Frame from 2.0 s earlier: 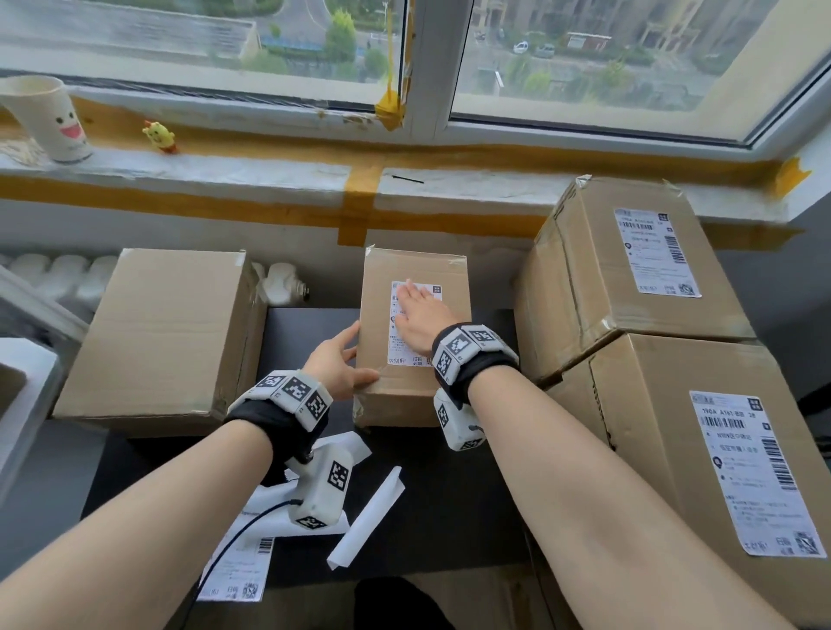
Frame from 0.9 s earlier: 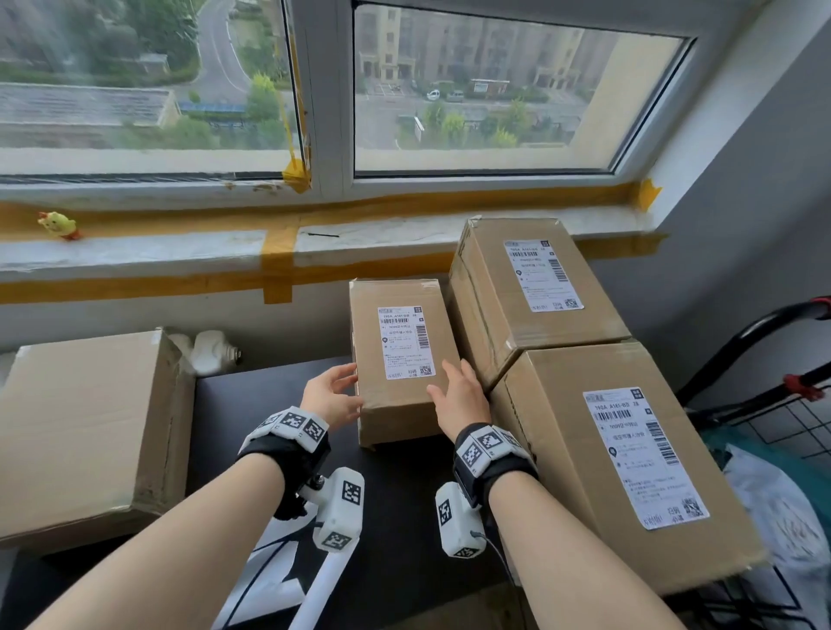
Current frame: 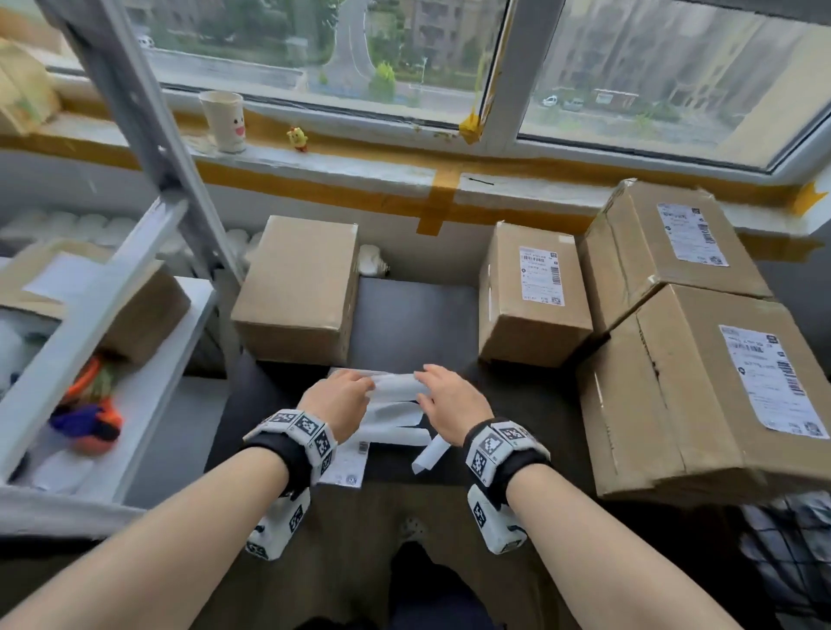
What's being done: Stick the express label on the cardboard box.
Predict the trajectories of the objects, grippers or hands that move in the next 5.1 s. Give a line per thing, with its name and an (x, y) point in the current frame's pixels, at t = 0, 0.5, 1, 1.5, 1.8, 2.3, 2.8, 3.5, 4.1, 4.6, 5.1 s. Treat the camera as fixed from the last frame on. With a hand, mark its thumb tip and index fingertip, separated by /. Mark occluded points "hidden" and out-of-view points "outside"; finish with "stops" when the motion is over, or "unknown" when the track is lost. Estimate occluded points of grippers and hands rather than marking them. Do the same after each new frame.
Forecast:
printed express label: (347, 457) (347, 457) (343, 436) (368, 386) (379, 358) (404, 315) (405, 316) (399, 322) (423, 320) (449, 330) (472, 313)
translucent label backing sheet: hidden hidden hidden hidden hidden hidden hidden hidden (398, 339) (395, 363) (399, 376)
narrow curled backing strip: (392, 435) (392, 435) (392, 435) (407, 413) (424, 388) (449, 377) (449, 377) (449, 377) hidden hidden hidden
left hand: (370, 389)/(377, 378) (312, 488)/(322, 453) (320, 497)/(325, 476) (345, 384)/(344, 385) (362, 336)/(364, 338) (394, 298)/(385, 303) (400, 285)/(404, 296) (397, 302)/(397, 308) (378, 349)/(375, 350) (365, 393)/(364, 392) (363, 383)/(365, 384)
right hand: (419, 391)/(415, 369) (349, 495)/(345, 459) (354, 474)/(354, 472) (383, 387)/(375, 384) (399, 346)/(391, 348) (415, 303)/(410, 304) (410, 298)/(398, 291) (405, 295)/(404, 303) (446, 298)/(443, 303) (484, 306)/(481, 310) (494, 289)/(490, 294)

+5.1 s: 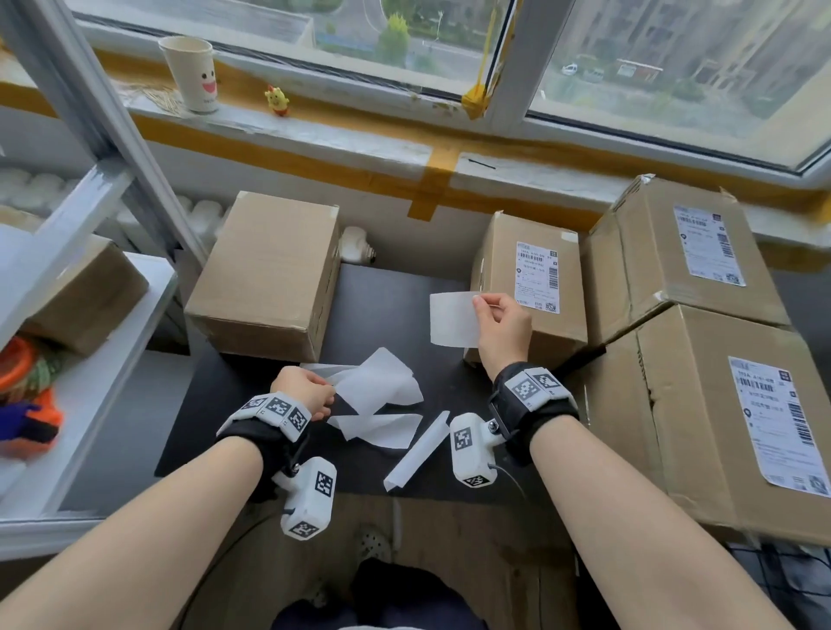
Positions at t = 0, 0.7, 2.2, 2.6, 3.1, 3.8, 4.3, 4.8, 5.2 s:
printed express label: (454, 320) (383, 273) (265, 257) (267, 259) (262, 262) (265, 271) (263, 262) stops
left hand: (331, 388)/(332, 391) (373, 277)/(372, 286) (240, 260)/(220, 244) (246, 266)/(226, 250) (242, 280)/(215, 264) (228, 296)/(213, 271) stops
right hand: (480, 296)/(475, 300) (385, 291)/(383, 287) (287, 266)/(297, 263) (292, 268)/(297, 266) (267, 275)/(280, 249) (255, 253)/(262, 227) (232, 316)/(227, 285) (278, 321)/(271, 293) (296, 266)/(298, 243)

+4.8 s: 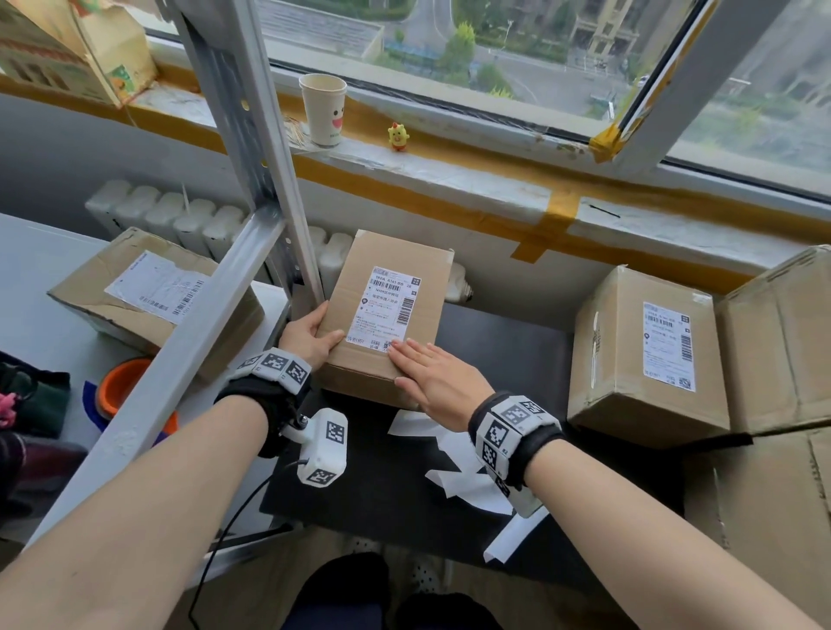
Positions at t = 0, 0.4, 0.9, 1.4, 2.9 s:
plain cardboard box: (384, 316) (384, 316) (384, 316) (383, 316) (556, 323)
printed express label: (384, 309) (384, 309) (384, 309) (384, 309) (566, 313)
left hand: (342, 333)/(324, 303) (340, 334)/(324, 305) (343, 336)/(328, 306) (343, 334)/(329, 307) (505, 340)/(503, 314)
right hand: (399, 375)/(390, 341) (414, 314)/(414, 287) (370, 322)/(367, 290) (422, 342)/(427, 304) (605, 364)/(601, 339)

